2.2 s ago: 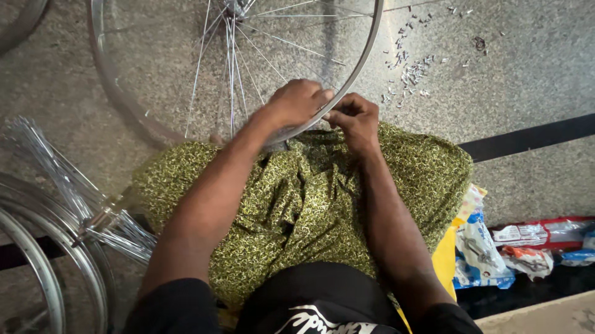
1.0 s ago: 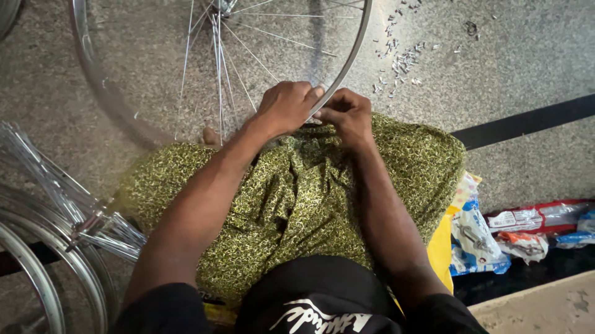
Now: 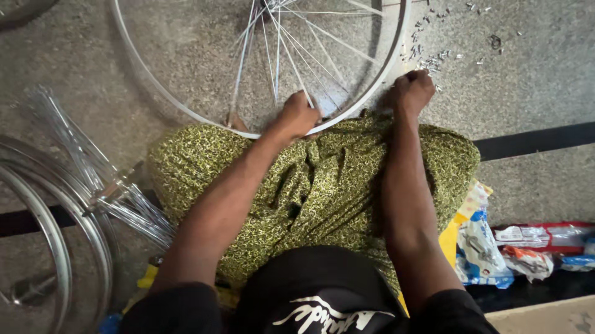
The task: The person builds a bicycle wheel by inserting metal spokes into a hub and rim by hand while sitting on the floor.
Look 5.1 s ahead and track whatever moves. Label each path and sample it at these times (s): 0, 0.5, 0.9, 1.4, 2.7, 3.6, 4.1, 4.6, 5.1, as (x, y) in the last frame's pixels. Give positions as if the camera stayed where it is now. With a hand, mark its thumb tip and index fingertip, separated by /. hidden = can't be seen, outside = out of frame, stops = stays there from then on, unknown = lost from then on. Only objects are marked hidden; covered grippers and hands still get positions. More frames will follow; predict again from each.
bicycle wheel with hub and spokes: (264, 17) (255, 15) (255, 20) (258, 28) (255, 15) (256, 8) (257, 5) (256, 3) outside
left hand: (318, 114)/(318, 111) (331, 94)/(324, 88) (328, 84)/(322, 80) (335, 93)/(329, 88) (336, 98)/(327, 89) (342, 93)/(330, 105) (349, 95)/(342, 102) (348, 96)/(342, 101) (344, 92)/(336, 101)
right hand: (405, 79)/(408, 75) (407, 84)/(409, 81) (406, 80)/(408, 77) (387, 77)/(385, 73) (342, 115)/(344, 116) (344, 114)/(348, 110) (343, 111)/(348, 106) (348, 113)/(350, 110) (341, 111)/(337, 106)

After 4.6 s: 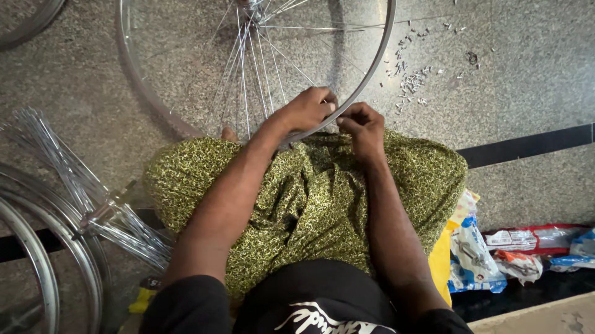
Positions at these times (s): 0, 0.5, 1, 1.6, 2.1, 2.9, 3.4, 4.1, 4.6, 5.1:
bicycle wheel with hub and spokes: (254, 22) (251, 17) (255, 12) outside outside outside outside (262, 3) (275, 10) (273, 13)
left hand: (341, 107)/(335, 112) (336, 104)/(329, 112) (337, 105)/(332, 111) (331, 89)/(326, 99) (305, 64)/(297, 49) (319, 44)/outside (299, 31)/(289, 4) (282, 41)/(274, 29) (259, 32)/(245, 15) (247, 7)/(244, 1)
right hand: (342, 123)/(343, 120) (334, 122)/(330, 117) (280, 82)/(285, 70) (273, 10)/outside outside outside unknown

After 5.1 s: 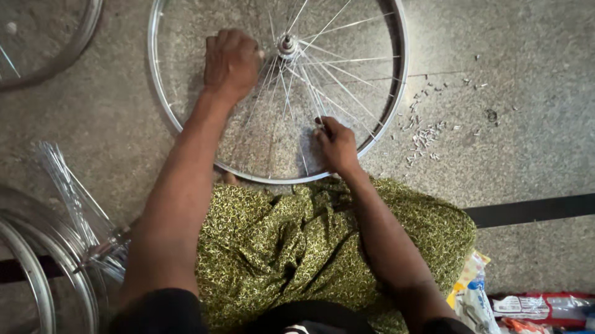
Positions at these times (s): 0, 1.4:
left hand: (257, 52)/(255, 47) (272, 78)/(267, 75)
right hand: (317, 131)/(319, 120) (308, 120)/(301, 120)

